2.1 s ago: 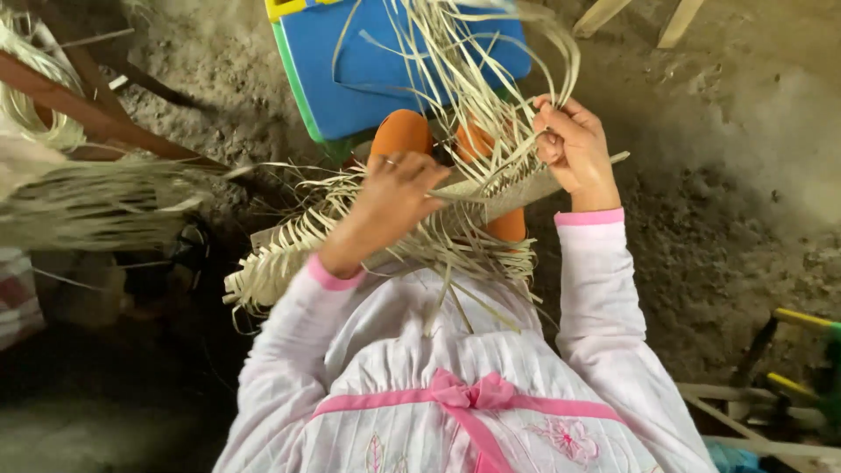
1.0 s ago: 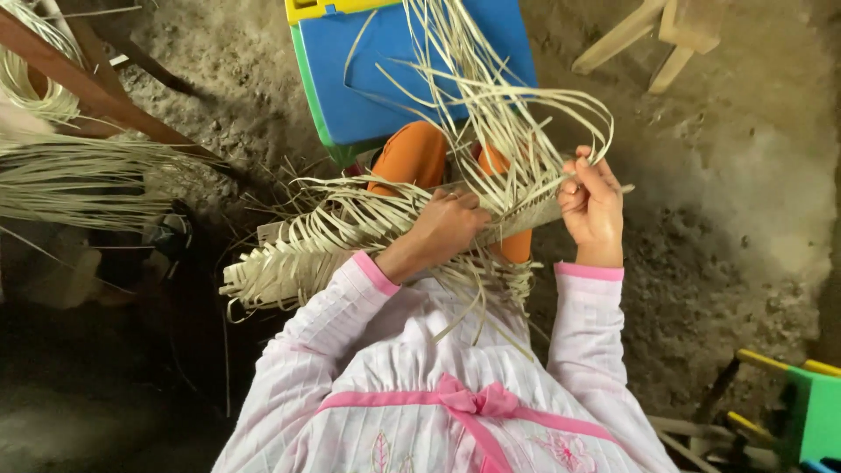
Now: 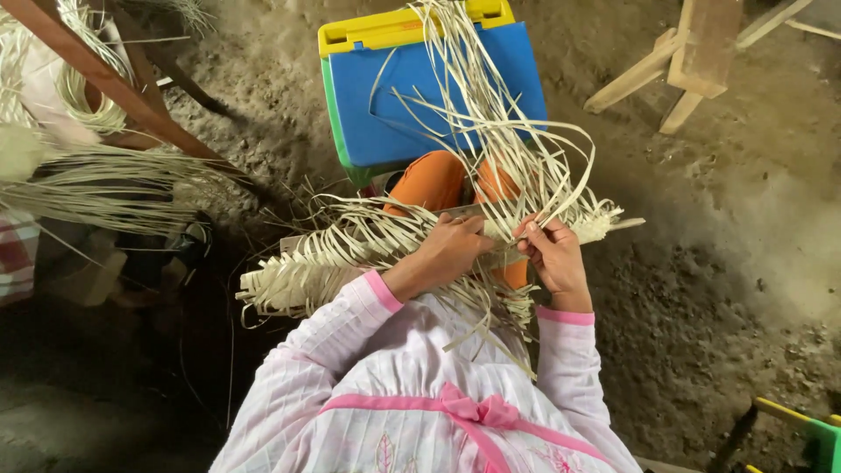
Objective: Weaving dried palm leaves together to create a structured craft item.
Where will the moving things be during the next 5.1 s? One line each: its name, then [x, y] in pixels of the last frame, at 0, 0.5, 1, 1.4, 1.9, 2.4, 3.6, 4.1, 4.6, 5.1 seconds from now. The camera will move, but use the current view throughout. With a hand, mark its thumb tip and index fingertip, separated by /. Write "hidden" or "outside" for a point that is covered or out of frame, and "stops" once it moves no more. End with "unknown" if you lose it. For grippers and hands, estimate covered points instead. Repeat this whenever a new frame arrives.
woven palm leaf piece with loose strands: [436, 250] [431, 248] [440, 245] [443, 244] [449, 239] [454, 238] [462, 238] [453, 238] stops
left hand: [486, 247]/[488, 251] [480, 245]/[481, 246] [483, 238]/[486, 241] [489, 239]/[481, 243] [480, 228]/[473, 226] [480, 221]/[470, 225] [488, 216]/[471, 223] [485, 221]/[471, 230] [478, 232]/[474, 236] [488, 222]/[479, 234]
right hand: [531, 225]/[525, 221] [521, 232]/[522, 215] [508, 230]/[508, 224] [512, 229]/[515, 227] [515, 209]/[519, 198] [498, 216]/[496, 219] [533, 236]/[536, 237] [488, 231]/[484, 241] [553, 213]/[553, 211] [503, 224]/[508, 223]

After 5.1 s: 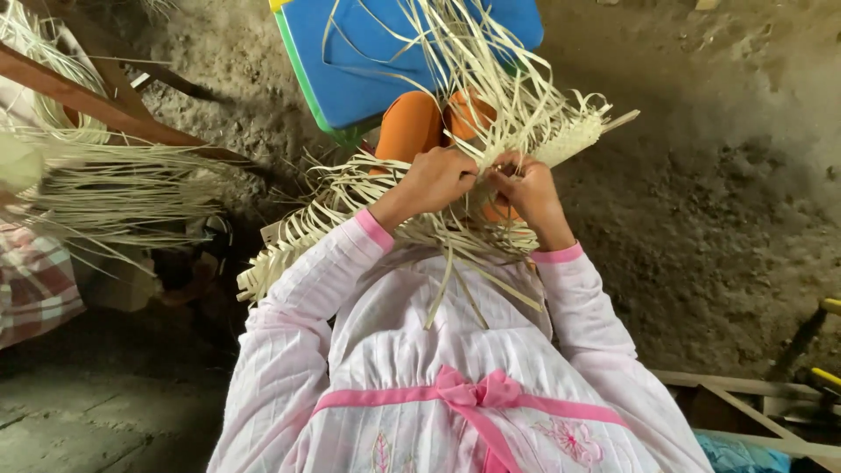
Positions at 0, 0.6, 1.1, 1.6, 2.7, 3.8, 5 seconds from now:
right hand: [487, 172]/[494, 168] [484, 165]/[488, 160] [481, 194]/[480, 187] [498, 199]/[506, 190] [510, 170]/[510, 168] [486, 195]/[492, 189] [542, 146]/[542, 145]

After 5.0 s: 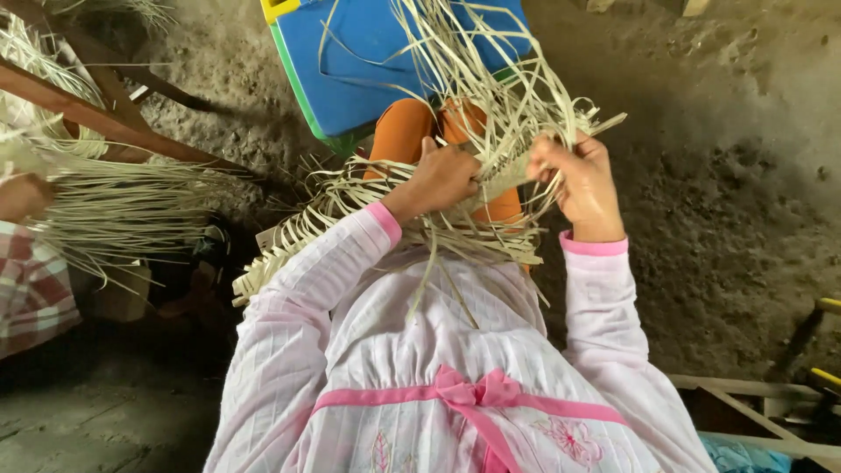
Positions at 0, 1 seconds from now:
right hand: [531, 148]/[532, 148] [493, 196]/[494, 193]

